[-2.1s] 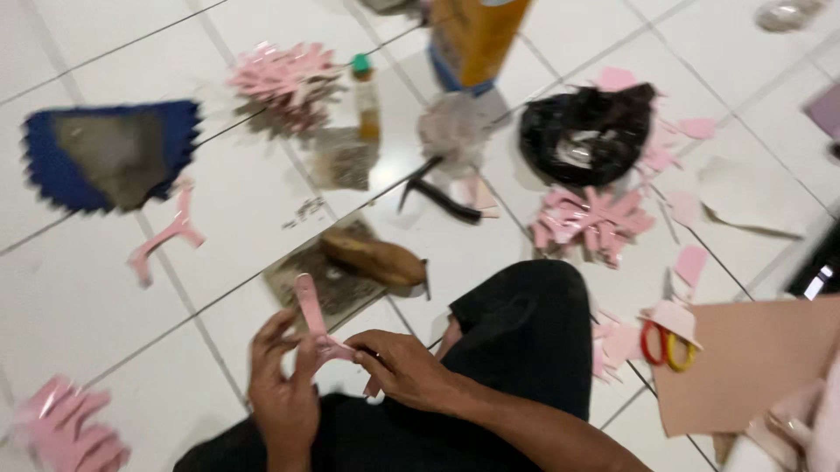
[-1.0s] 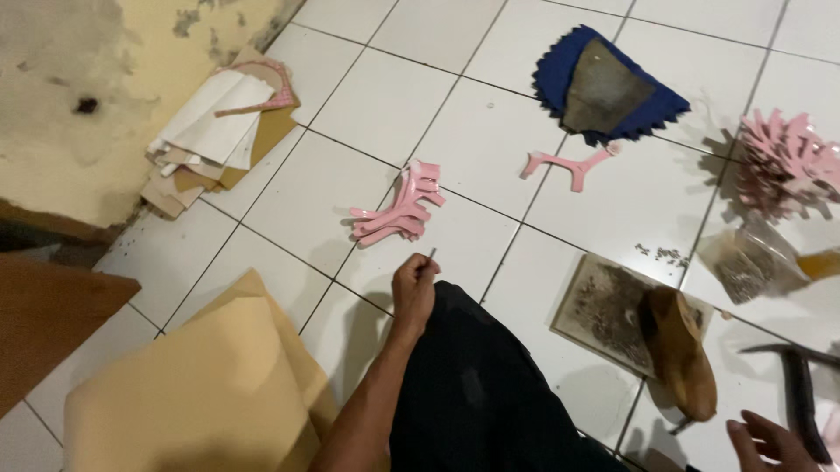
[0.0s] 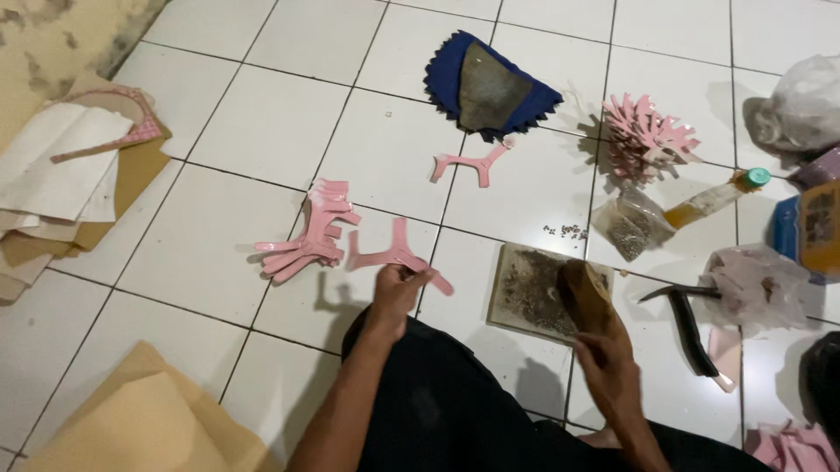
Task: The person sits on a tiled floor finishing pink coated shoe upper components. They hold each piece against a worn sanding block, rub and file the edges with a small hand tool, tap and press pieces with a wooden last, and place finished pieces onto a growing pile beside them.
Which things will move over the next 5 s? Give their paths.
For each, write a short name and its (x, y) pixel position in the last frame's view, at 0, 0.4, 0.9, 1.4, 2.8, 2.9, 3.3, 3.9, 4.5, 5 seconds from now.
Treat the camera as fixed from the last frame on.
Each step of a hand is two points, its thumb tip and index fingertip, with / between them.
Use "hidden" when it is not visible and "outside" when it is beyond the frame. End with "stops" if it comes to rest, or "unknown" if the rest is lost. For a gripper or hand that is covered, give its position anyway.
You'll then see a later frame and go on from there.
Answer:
wooden shoe last: (591, 307) (598, 317) (598, 317) (598, 317) (587, 310) (585, 308) (647, 324) (604, 329) (567, 320) (581, 329)
thin metal hand tool: hidden hidden (462, 290) (494, 294) (516, 306) (516, 305) (516, 307) (520, 303) (524, 306) (527, 309)
pink Y-shaped shoe upper: (399, 256) (476, 276) (491, 294) (499, 299) (493, 297) stops
left hand: (429, 270)/(422, 273) (501, 307)/(492, 309) (464, 285)/(467, 287) (504, 293)/(505, 294) (524, 308)/(522, 307) (523, 308)/(522, 306) (524, 310)/(523, 307) (521, 309)/(520, 313) (529, 319)/(532, 314) (533, 315)/(530, 311)
right hand: (577, 346)/(580, 336) (520, 310)/(517, 307) (534, 312)/(543, 300) (542, 337)/(551, 323) (581, 334)/(621, 315) (574, 335)/(615, 315) (624, 339)/(619, 341) (579, 364)/(601, 355) (561, 355)/(593, 326) (565, 366)/(596, 344)

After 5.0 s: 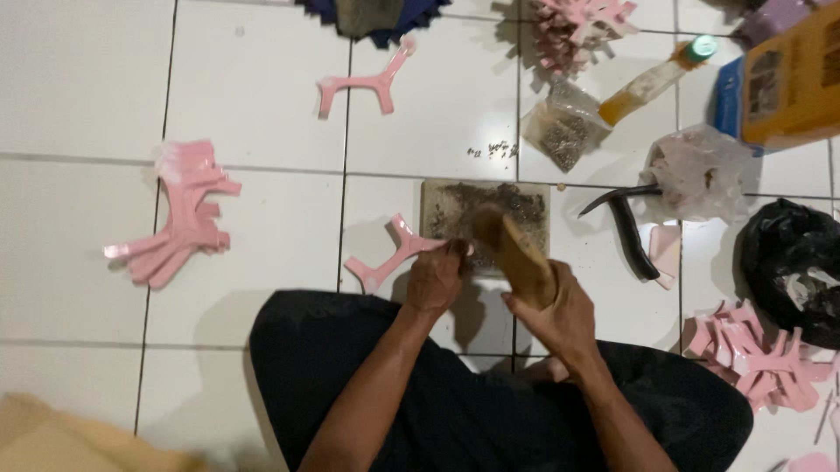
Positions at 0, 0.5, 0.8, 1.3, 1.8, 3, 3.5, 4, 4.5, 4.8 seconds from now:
wooden shoe last: (516, 256) (521, 238) (531, 254) (531, 254) (531, 254) (605, 228) (611, 232) (623, 245) stops
thin metal hand tool: (457, 245) (452, 256) (448, 264) (441, 279) (368, 278) hidden hidden hidden (419, 252) (442, 233)
pink Y-shaped shoe upper: (408, 246) (410, 258) (466, 287) outside (820, 369) hidden hidden hidden hidden hidden
pink Y-shaped shoe upper: hidden hidden hidden hidden hidden (179, 204) (182, 204) (388, 197) (428, 236) (422, 239)
left hand: (464, 250)/(460, 246) (421, 263)/(430, 254) (446, 280)/(442, 278) (452, 288)/(450, 282) (377, 284)/(382, 284) (185, 217)/(166, 213) (182, 207)/(168, 204) (369, 196)/(361, 194) (422, 259)/(422, 260) (446, 235)/(442, 233)
right hand: (502, 300)/(534, 267) (515, 275)/(556, 246) (481, 312)/(492, 288) (788, 361)/(772, 356) (648, 304)/(665, 287) (580, 237)/(607, 229) (604, 241)/(622, 230) (471, 241)/(474, 225) (478, 234)/(485, 223) (480, 252)/(486, 239)

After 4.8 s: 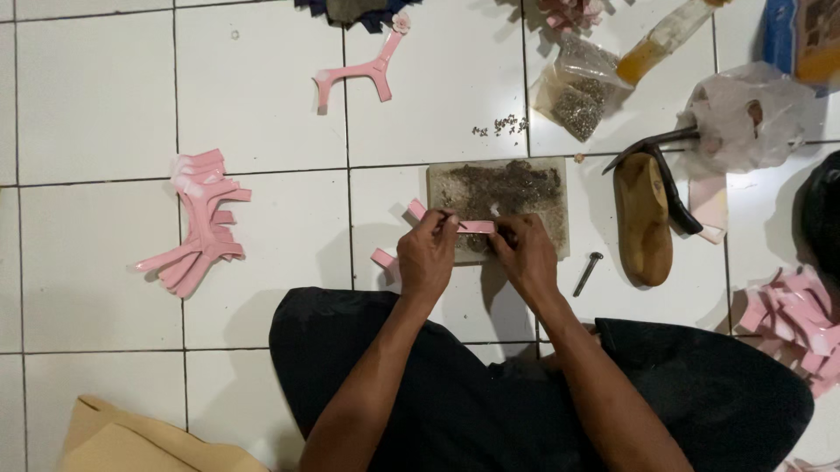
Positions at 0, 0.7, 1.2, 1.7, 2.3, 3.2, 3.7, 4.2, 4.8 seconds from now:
wooden shoe last: (643, 218) (641, 216) (642, 210) (674, 196) (611, 202) (633, 264) (568, 196) (562, 214) (562, 214)
thin metal hand tool: (449, 219) (459, 227) (457, 226) (461, 228) (460, 221) (483, 225) (457, 229) (451, 254) (387, 273)
pink Y-shaped shoe upper: (430, 227) (425, 236) (422, 234) (423, 235) (423, 236) (424, 235) (420, 235) (467, 271) outside
left hand: (453, 220)/(450, 218) (468, 228)/(468, 224) (466, 227)/(468, 223) (472, 230)/(470, 225) (470, 224)/(469, 223) (483, 235)/(482, 227) (449, 244)/(449, 230) (465, 276)/(460, 280) (400, 274)/(402, 275)
right hand: (493, 234)/(500, 220) (655, 231)/(681, 221) (621, 234)/(652, 221) (674, 215)/(664, 206) (590, 251)/(593, 245) (541, 288)/(573, 229) (557, 239)/(601, 213) (488, 314)/(494, 281) (811, 343)/(833, 342)

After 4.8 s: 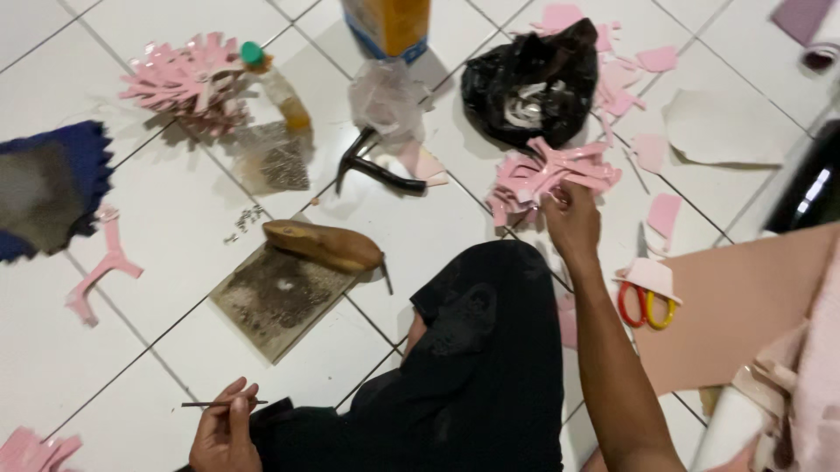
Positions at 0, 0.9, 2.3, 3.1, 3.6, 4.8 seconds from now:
wooden shoe last: (324, 245) (349, 196) (346, 209) (346, 209) (346, 209) (361, 198)
thin metal hand tool: (223, 403) hidden (266, 349) (251, 327) (240, 312) (238, 315)
pink Y-shaped shoe upper: hidden outside (241, 328) (226, 338) (214, 347) (216, 349)
left hand: (236, 394)/(243, 391) outside (266, 356)/(275, 348) (230, 357)/(230, 355) (240, 309)/(237, 306) (242, 311)/(248, 307)
right hand: (541, 193)/(556, 181) (360, 216)/(359, 201) (278, 294)/(281, 287) (312, 322)/(285, 304) (288, 318)/(263, 301) (375, 232)/(394, 206)

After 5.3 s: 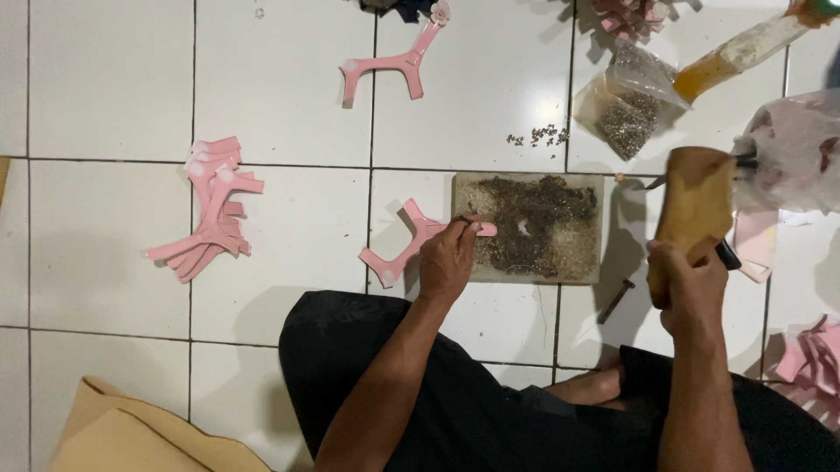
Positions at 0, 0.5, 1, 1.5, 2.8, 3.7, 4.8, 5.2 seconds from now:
wooden shoe last: (693, 216) (703, 215) (604, 254) (594, 250) (577, 215) (554, 216) (578, 207) (580, 214)
thin metal hand tool: (469, 224) (472, 227) (467, 217) (469, 219) (465, 229) (398, 264) hidden hidden
pink Y-shaped shoe upper: (423, 231) (423, 230) (423, 228) (423, 228) (428, 239) outside hidden hidden
pink Y-shaped shoe upper: hidden hidden hidden hidden hidden hidden (214, 191) (232, 193)
left hand: (475, 224)/(476, 221) (480, 227)/(478, 225) (473, 218)/(475, 218) (476, 221)/(476, 220) (453, 243)/(456, 235) (421, 239)/(422, 243) (221, 208)/(206, 203) (241, 190)/(234, 194)
right hand: (664, 246)/(673, 232) (662, 249)/(659, 241) (579, 302)/(593, 295) (573, 302)/(592, 288) (569, 257)/(625, 226) outside (568, 241)/(604, 202) (563, 235)/(620, 183)

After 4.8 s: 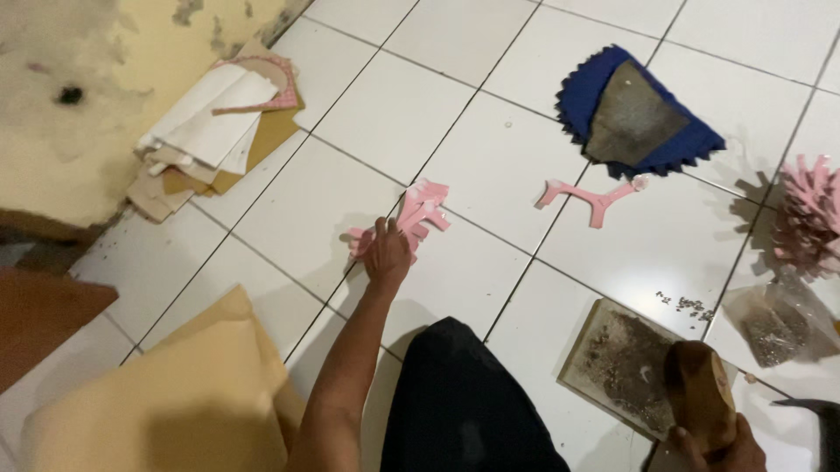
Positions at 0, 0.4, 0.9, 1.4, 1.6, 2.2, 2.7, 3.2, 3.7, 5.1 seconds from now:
wooden shoe last: (701, 397) (707, 403) (733, 434) (733, 434) (733, 434) (733, 434) (733, 434) (733, 434) (733, 434) (706, 414)
thin metal hand tool: hidden hidden hidden hidden hidden (537, 326) (520, 343) (521, 339) (590, 381) (586, 370)
pink Y-shaped shoe upper: (408, 220) (424, 229) (624, 350) (614, 354) (593, 361) (556, 340) (546, 351) stops
left hand: (405, 234)/(396, 225) (431, 230)/(424, 230) (622, 349)/(611, 342) (587, 349)/(577, 326) (580, 355)/(573, 342) (546, 344)/(539, 339) (531, 353)/(526, 347) (528, 349)/(522, 341) (595, 379)/(592, 368) (592, 374)/(592, 373)
right hand: (671, 425)/(722, 409) (670, 416)/(748, 400) (608, 387)/(615, 368) (642, 392)/(635, 374) (623, 393)/(615, 377) (623, 423)/(636, 397) (608, 422)/(607, 389) (608, 420)/(602, 388) (602, 429)/(601, 390) (682, 453)/(747, 446)

